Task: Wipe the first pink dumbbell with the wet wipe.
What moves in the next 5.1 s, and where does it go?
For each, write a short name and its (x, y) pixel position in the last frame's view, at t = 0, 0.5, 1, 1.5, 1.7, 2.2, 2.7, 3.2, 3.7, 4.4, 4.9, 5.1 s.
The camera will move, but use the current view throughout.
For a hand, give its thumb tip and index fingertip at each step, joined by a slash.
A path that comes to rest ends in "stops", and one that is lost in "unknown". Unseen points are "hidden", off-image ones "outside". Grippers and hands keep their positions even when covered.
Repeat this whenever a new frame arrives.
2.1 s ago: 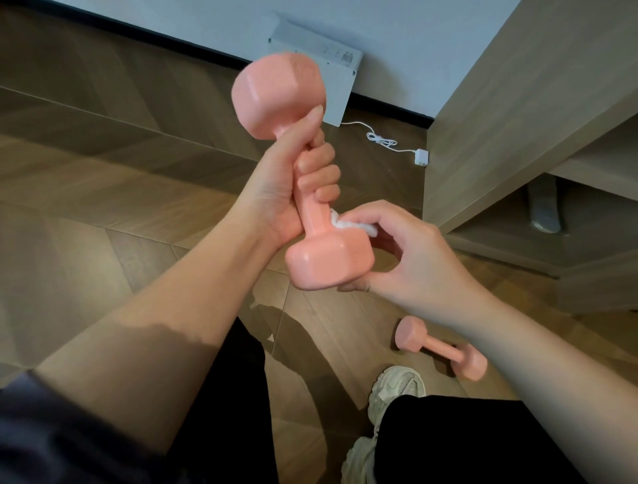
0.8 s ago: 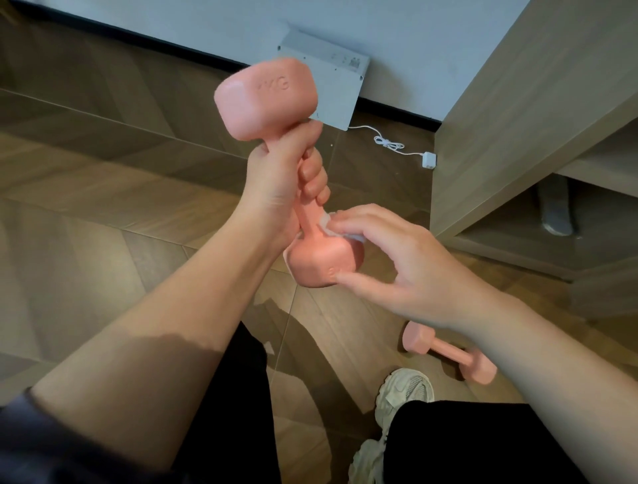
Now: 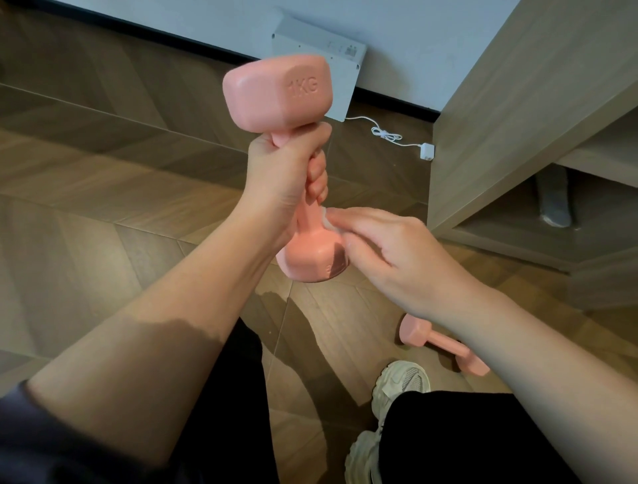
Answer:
pink dumbbell: (298, 182) (306, 175) (299, 179) (306, 169) (304, 174) (300, 178) (296, 182) (307, 186) (284, 181) (287, 185) (297, 185) (293, 183)
white wet wipe: (328, 219) (334, 211) (329, 217) (339, 216) (337, 217) (326, 205) (327, 216) (325, 215) (322, 214) (318, 230) (332, 224) (337, 232)
left hand: (330, 135)/(309, 158) (327, 123)/(316, 140) (316, 126)/(308, 144) (331, 122)/(327, 147) (334, 127)/(304, 154) (330, 131)/(309, 156) (323, 134)/(308, 153) (340, 140)/(347, 154) (315, 132)/(289, 158) (314, 134)/(294, 157) (325, 125)/(315, 152) (322, 124)/(292, 157)
right hand: (341, 231)/(324, 212) (313, 278)/(328, 218) (316, 280)/(328, 226) (336, 270)/(333, 213) (336, 269)/(333, 222) (317, 278)/(326, 222) (323, 277)/(327, 234) (313, 283)/(311, 219) (316, 279)/(314, 223) (306, 279)/(311, 219) (314, 299)/(313, 232) (314, 282)/(331, 240)

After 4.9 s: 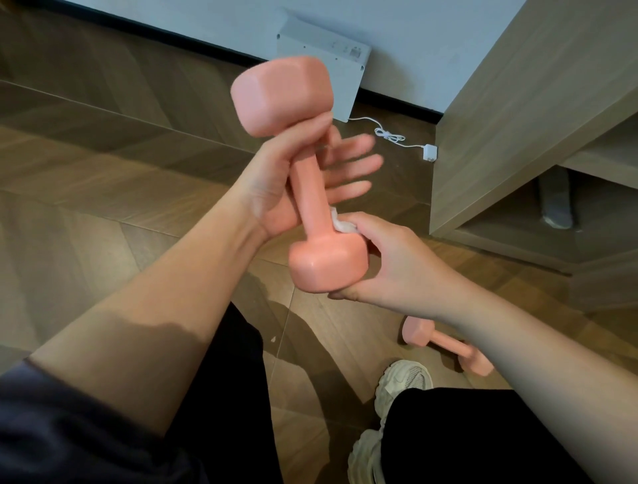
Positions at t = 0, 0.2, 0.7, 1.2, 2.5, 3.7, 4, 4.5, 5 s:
pink dumbbell: (308, 185) (305, 182) (304, 181) (296, 182) (313, 181) (302, 186) (307, 184) (312, 187) (310, 182)
white wet wipe: (342, 223) (346, 231) (335, 231) (328, 230) (344, 215) (337, 242) (334, 220) (348, 230) (348, 224)
left hand: (337, 125)/(328, 151) (333, 124)/(304, 157) (339, 129)/(312, 159) (321, 127)/(303, 154) (339, 136)/(330, 147) (325, 137)/(314, 153) (335, 131)/(320, 151) (345, 136)/(319, 157) (337, 122)/(326, 149)
right hand: (324, 296)/(323, 231) (324, 280)/(341, 239) (327, 276)/(333, 227) (325, 272)/(324, 217) (321, 279)/(330, 213) (333, 276)/(332, 234) (322, 278)/(323, 210) (326, 291)/(332, 233) (331, 296)/(326, 227)

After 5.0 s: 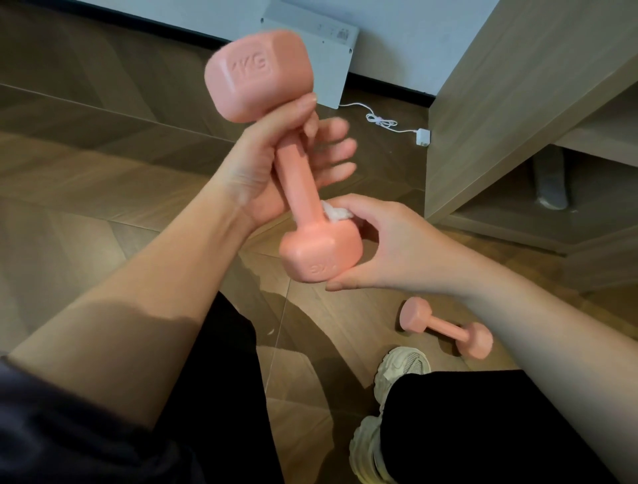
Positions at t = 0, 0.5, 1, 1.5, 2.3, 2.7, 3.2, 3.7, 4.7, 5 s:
pink dumbbell: (294, 170) (289, 173) (295, 176) (285, 178) (280, 187) (294, 212) (305, 225) stops
white wet wipe: (337, 213) (325, 213) (331, 222) (325, 234) (367, 183) (394, 148) (365, 151) (362, 156) (360, 149) (354, 156)
left hand: (319, 105)/(308, 134) (312, 123)/(301, 134) (327, 125)/(302, 148) (310, 128)/(294, 147) (312, 145)/(301, 155) (330, 178)/(318, 188) (347, 199)/(339, 209) (340, 199)/(336, 205) (345, 209)/(338, 213) (343, 198)/(336, 211)
right hand: (322, 287)/(315, 217) (308, 278)/(311, 208) (314, 282)/(312, 230) (314, 263)/(314, 227) (369, 184)/(357, 188) (403, 149)/(393, 137) (382, 158)/(357, 133) (377, 171)/(364, 144) (381, 158)/(362, 139) (376, 170)/(359, 142)

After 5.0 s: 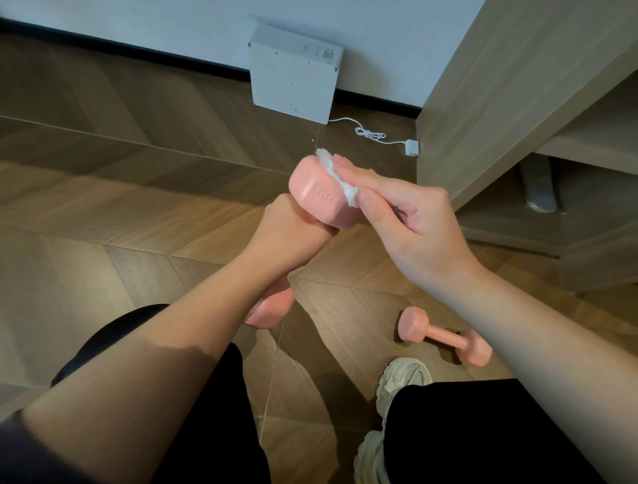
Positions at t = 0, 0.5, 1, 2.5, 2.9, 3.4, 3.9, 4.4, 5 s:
pink dumbbell: (294, 247) (300, 247) (295, 248) (296, 241) (277, 248) (291, 258) (289, 262) (301, 278) (305, 275)
white wet wipe: (339, 179) (358, 173) (337, 179) (363, 179) (344, 212) (351, 227) (345, 230) (343, 219) (342, 211)
left hand: (332, 217)/(326, 230) (339, 231)/(337, 233) (330, 219)/(327, 226) (339, 228)/(329, 235) (315, 241)/(309, 245) (324, 256)/(320, 258) (324, 261)/(321, 262) (336, 260)/(335, 263) (347, 260)/(347, 259)
right hand: (361, 191)/(343, 165) (375, 178)/(353, 162) (362, 194)/(342, 169) (379, 187)/(361, 169) (366, 210)/(342, 200) (361, 219)/(339, 218) (357, 221)/(332, 216) (355, 221)/(332, 206) (357, 217)/(335, 200)

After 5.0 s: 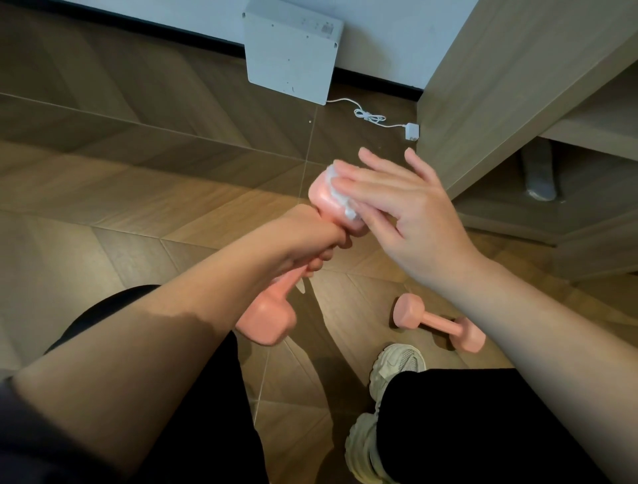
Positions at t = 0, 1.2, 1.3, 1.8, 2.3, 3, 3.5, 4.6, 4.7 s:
pink dumbbell: (300, 259) (329, 257) (331, 254) (315, 234) (318, 235) (319, 231) (312, 225) (310, 235) (319, 262)
white wet wipe: (340, 193) (361, 169) (366, 162) (380, 170) (376, 176) (384, 168) (406, 188) (390, 182) (373, 183)
left hand: (344, 244)/(344, 244) (369, 225)/(352, 223) (372, 220)/(348, 220) (349, 207)/(345, 211) (347, 206)/(345, 204) (359, 204)/(351, 207) (353, 226)/(347, 228) (360, 236)/(348, 239) (368, 249)/(351, 255)
right hand: (356, 199)/(333, 180) (370, 170)/(364, 134) (376, 166)/(369, 129) (381, 158)/(361, 170) (381, 165)/(358, 156) (388, 165)/(370, 149) (394, 180)/(388, 198) (391, 176)/(368, 174) (387, 174)/(359, 179)

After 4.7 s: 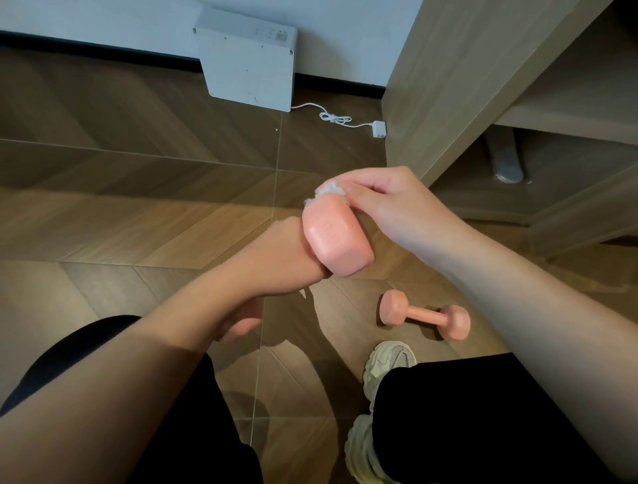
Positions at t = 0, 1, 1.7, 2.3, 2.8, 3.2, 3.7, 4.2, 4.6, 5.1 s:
pink dumbbell: (285, 275) (259, 194) (215, 187) (233, 187) (208, 184) (219, 190) (243, 212) (230, 211) (225, 207) (255, 223)
white wet wipe: (328, 191) (364, 181) (302, 200) (305, 222) (297, 215) (301, 221) (297, 245) (296, 256) (313, 219) (322, 203)
left hand: (333, 256)/(318, 264) (263, 155)/(285, 167) (232, 151)/(205, 180) (269, 166)/(224, 186) (234, 155)/(213, 178) (251, 164)/(225, 185) (279, 190)/(251, 216) (263, 186)/(238, 209) (261, 177)/(258, 190) (301, 208)/(288, 203)
right hand: (341, 180)/(314, 188) (315, 197)/(329, 169) (318, 203)/(285, 198) (316, 224)/(289, 236) (314, 220)/(279, 196) (313, 219)/(292, 215) (296, 240)/(289, 247) (285, 288)/(273, 252) (325, 200)/(319, 208) (340, 187)/(339, 181)

